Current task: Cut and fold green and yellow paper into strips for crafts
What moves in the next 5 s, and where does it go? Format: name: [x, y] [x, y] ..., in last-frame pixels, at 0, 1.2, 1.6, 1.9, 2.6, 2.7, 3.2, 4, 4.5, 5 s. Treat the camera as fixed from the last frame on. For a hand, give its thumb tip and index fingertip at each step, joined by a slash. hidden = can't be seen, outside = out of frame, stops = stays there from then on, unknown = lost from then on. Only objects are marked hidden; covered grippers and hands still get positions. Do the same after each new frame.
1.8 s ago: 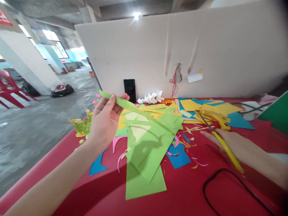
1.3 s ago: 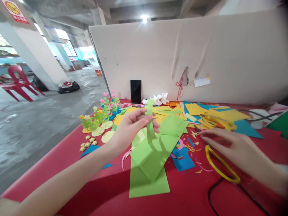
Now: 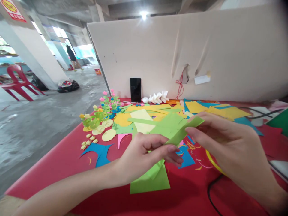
green paper strip: [173, 141] [177, 145] hidden [175, 105] [160, 113] stops
green paper strip: [144, 121] [144, 121] [144, 121] [144, 121] [144, 121] [144, 121] [144, 121] [145, 121] [160, 111] [168, 165]
stack of green paper sheets: [163, 131] [163, 131] [163, 131] [163, 131] [163, 131] [163, 131] [158, 136] [156, 136] [158, 131] [158, 129]
left hand: [177, 147]/[180, 157] [180, 154]/[168, 166] [172, 140]/[167, 151] [145, 115]/[142, 121] [142, 117]/[143, 115] [147, 125]/[148, 123] [170, 170]/[173, 155] [160, 160]/[173, 153] [152, 154]/[163, 153] [157, 123]/[160, 126]
right hand: [186, 129]/[192, 137] [184, 138]/[187, 141] [217, 102]/[214, 104] [211, 94]/[210, 98] [179, 107]/[181, 106] [177, 110]/[179, 107] [180, 112]/[183, 104] [162, 124]/[162, 122] [166, 114]/[166, 114] [160, 156]/[154, 153]

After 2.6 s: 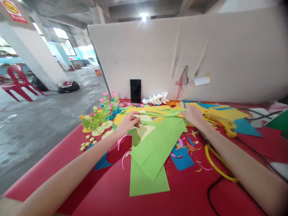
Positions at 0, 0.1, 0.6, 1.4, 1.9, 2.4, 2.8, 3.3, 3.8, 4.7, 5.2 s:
green paper strip: [148, 123] [148, 123] [148, 123] [145, 123] [160, 114] hidden hidden [146, 170] [135, 180] [163, 167] [144, 200]
stack of green paper sheets: [158, 145] [158, 145] [159, 138] [156, 137] [158, 133] stops
left hand: [142, 118]/[143, 116] [147, 127]/[148, 124] [169, 173]/[173, 157] [159, 162]/[173, 154] [152, 156]/[163, 155] [157, 125]/[160, 127] [163, 143]/[165, 147] [175, 146]/[182, 147] [181, 158]/[179, 154] [185, 170]/[179, 169] [183, 167]/[180, 172]
right hand: [179, 109]/[181, 107] [177, 112]/[179, 108] [179, 113]/[182, 105] [162, 125]/[162, 123] [166, 115]/[166, 115] [160, 158]/[154, 155] [174, 135]/[170, 134] [180, 147]/[178, 149] unknown

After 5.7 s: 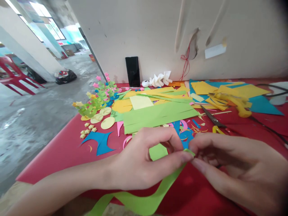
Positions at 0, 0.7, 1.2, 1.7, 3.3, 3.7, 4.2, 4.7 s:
green paper strip: [144, 204] [147, 205] [145, 192] [159, 189] [173, 155] [172, 155] [173, 164] [165, 180]
left hand: [191, 156]/[180, 162] [189, 152]/[180, 161] [188, 143]/[187, 159] [194, 167]/[193, 188] [190, 154]/[185, 161] [190, 152]/[183, 159] [189, 165]/[184, 169] [188, 184]/[179, 186]
right hand: [186, 161]/[193, 167] [186, 155]/[186, 158] [194, 141]/[191, 146] [183, 158]/[190, 173] [236, 109]/[236, 120] [237, 110]/[254, 129] [226, 134]/[235, 147] [185, 178]/[186, 185]

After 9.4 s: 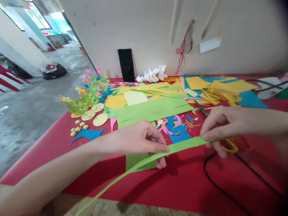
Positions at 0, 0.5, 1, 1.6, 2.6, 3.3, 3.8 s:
green paper strip: [151, 158] [153, 166] [152, 167] [156, 170] [181, 146] [192, 146] [197, 138]
left hand: [173, 153]/[173, 166] [173, 159]/[177, 172] [179, 166]/[181, 180] [172, 157]/[173, 164] [172, 150]/[165, 160] [173, 151]/[171, 159] [165, 143]/[160, 148]

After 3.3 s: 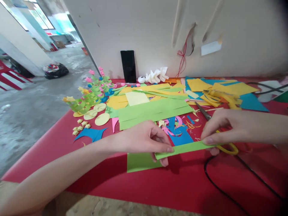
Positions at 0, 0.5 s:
green paper strip: [194, 146] [198, 139]
left hand: [175, 151]/[172, 159] [167, 143]/[162, 148]
right hand: [204, 140]/[218, 154] [209, 136]/[215, 147]

